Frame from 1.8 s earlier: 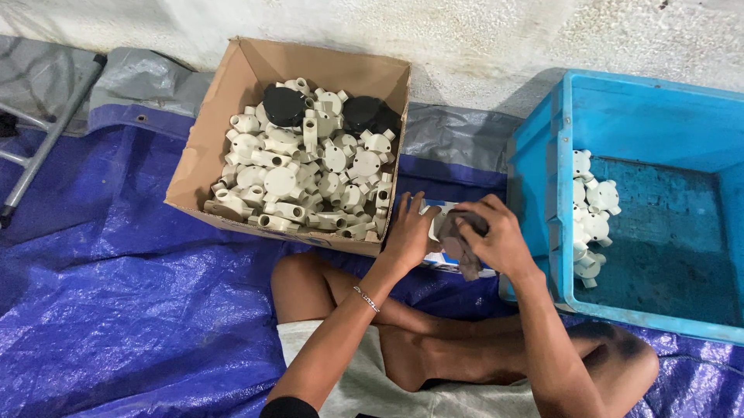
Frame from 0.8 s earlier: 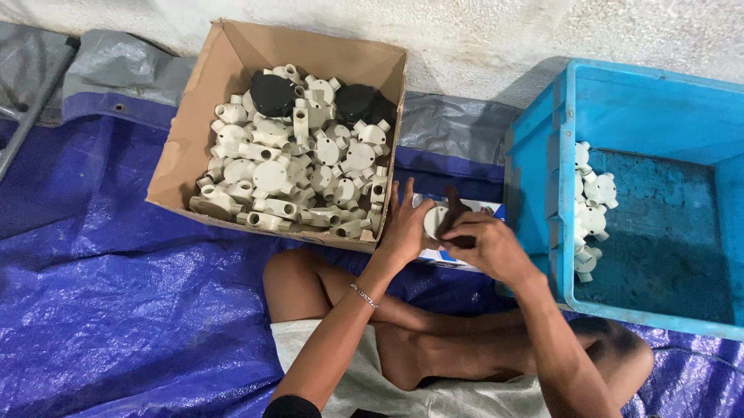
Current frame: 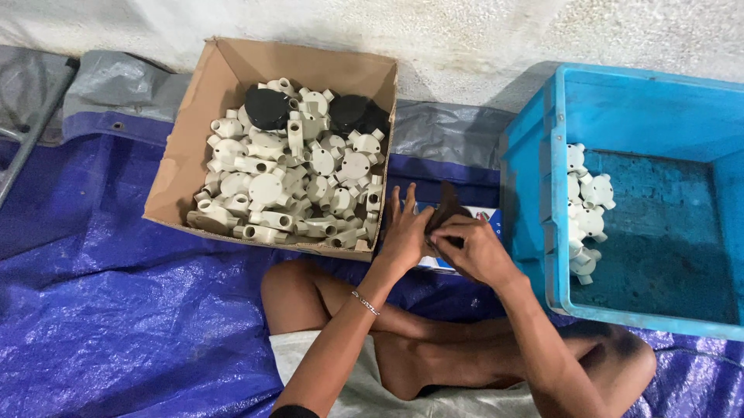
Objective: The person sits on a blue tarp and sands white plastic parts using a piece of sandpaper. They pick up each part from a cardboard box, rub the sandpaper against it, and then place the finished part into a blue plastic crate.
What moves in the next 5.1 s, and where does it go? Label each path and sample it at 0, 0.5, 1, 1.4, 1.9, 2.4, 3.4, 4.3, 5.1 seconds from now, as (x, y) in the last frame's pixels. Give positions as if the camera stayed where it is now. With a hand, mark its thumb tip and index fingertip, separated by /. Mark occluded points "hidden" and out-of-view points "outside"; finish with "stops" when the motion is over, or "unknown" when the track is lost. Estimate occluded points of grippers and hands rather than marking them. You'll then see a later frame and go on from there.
brown sandpaper sheet: (449, 218) (449, 229) (464, 240) (465, 244) (459, 239) (451, 230) (459, 235) (465, 239) (460, 235)
right hand: (434, 242)/(427, 235) (439, 253)/(435, 245) (448, 241)/(450, 233) (447, 234)/(451, 228) (438, 230)/(439, 227) (436, 242)/(426, 236) (439, 231)/(444, 226) (447, 239)/(454, 235) (439, 227)/(445, 227)

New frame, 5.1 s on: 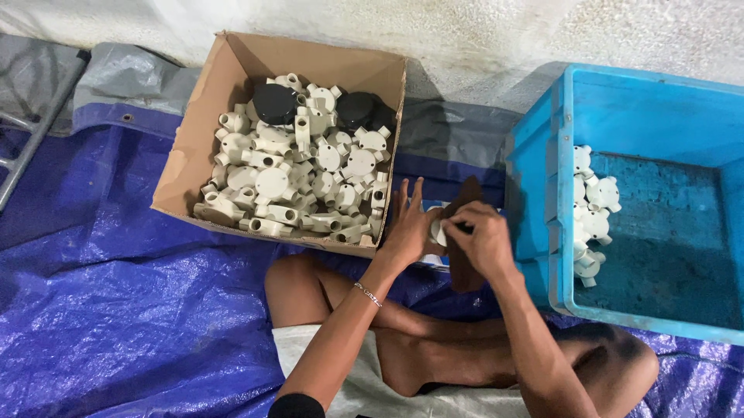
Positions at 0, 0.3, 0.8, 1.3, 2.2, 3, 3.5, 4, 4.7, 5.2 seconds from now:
right hand: (444, 225)/(449, 225) (448, 221)/(455, 221) (439, 245)/(448, 243) (448, 221)/(456, 221) (451, 226)/(462, 225) (437, 242)/(446, 237) (452, 221)/(457, 220) (447, 245)/(453, 242) (465, 241)/(469, 234) (453, 234)/(458, 231)

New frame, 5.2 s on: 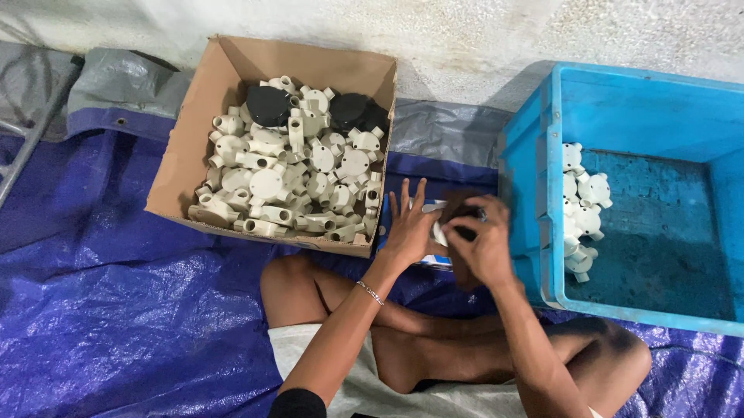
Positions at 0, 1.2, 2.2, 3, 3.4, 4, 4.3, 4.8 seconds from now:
right hand: (446, 230)/(451, 227) (462, 230)/(470, 225) (452, 225)/(458, 222) (450, 227)/(455, 222) (451, 221)/(457, 215) (453, 220)/(459, 218) (457, 219)/(462, 215) (448, 227)/(454, 223)

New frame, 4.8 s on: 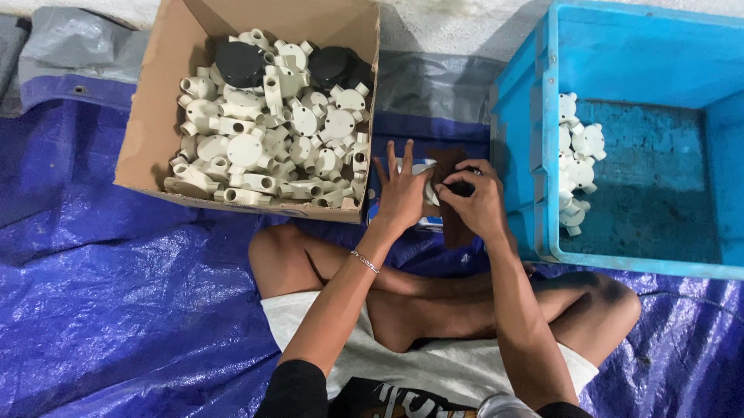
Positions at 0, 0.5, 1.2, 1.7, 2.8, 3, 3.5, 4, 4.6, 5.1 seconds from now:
right hand: (440, 187)/(446, 183) (441, 188)/(448, 182) (451, 177)/(456, 174) (432, 198)/(439, 191) (439, 197)/(449, 190) (441, 186)/(450, 180) (443, 190)/(447, 184) (454, 182)/(461, 178) (454, 184)/(461, 180) (438, 199)/(445, 194)

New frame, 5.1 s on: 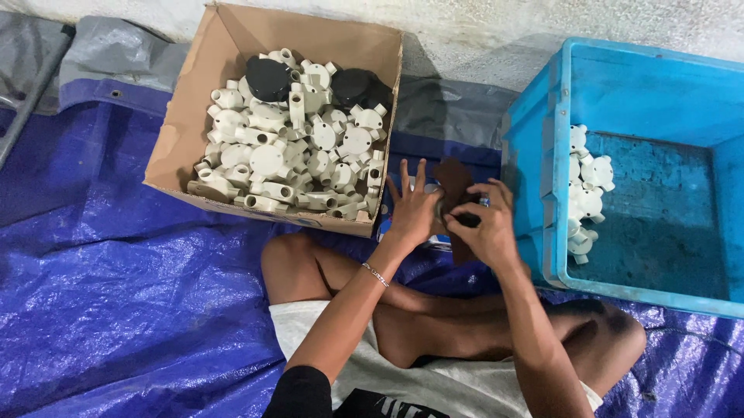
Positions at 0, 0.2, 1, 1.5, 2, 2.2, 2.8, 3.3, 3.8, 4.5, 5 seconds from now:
brown sandpaper sheet: (458, 208) (470, 219) (470, 213) (459, 211) (471, 217) (462, 209) (477, 215) (479, 214) (470, 201) (460, 201) (457, 204)
white plastic junction box: (441, 208) (447, 208) (447, 207) (447, 207) (447, 208) (442, 208) (453, 210) (460, 204) (445, 198) stops
left hand: (442, 222)/(445, 196) (449, 228)/(450, 192) (451, 228)/(450, 191) (442, 226)/(445, 195) (452, 233)/(448, 191) (449, 231)/(446, 193) (448, 237)/(441, 189) (466, 213)/(445, 196) (451, 212)/(441, 192) stops
right hand: (448, 219)/(455, 214) (457, 204)/(463, 203) (460, 213)/(470, 209) (447, 219)/(449, 213) (464, 204)/(473, 200) (451, 224)/(461, 217) (485, 210)/(490, 209) (493, 195)/(496, 197) (476, 203)/(485, 202) (466, 207)/(472, 206) (464, 201)/(469, 201)

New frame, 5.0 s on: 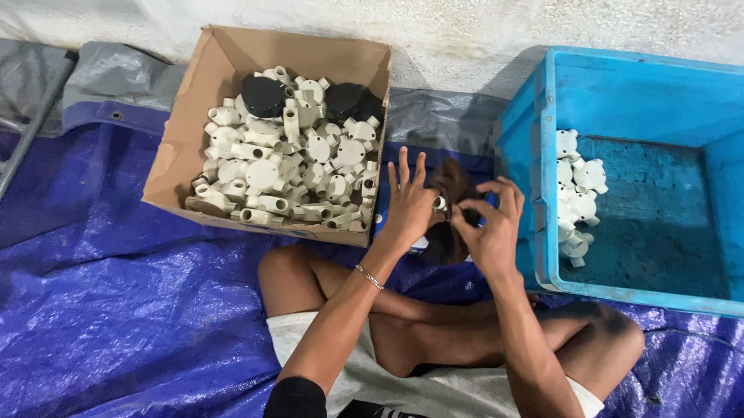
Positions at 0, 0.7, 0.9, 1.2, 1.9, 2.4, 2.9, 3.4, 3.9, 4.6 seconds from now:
right hand: (457, 207)/(462, 207) (457, 214)/(464, 214) (461, 205)/(466, 205) (453, 188)/(457, 186) (456, 186)/(460, 185) (460, 184)/(463, 185) (459, 208)/(463, 206) (457, 206)/(461, 204) (455, 194)/(462, 193) (455, 203)/(460, 201)

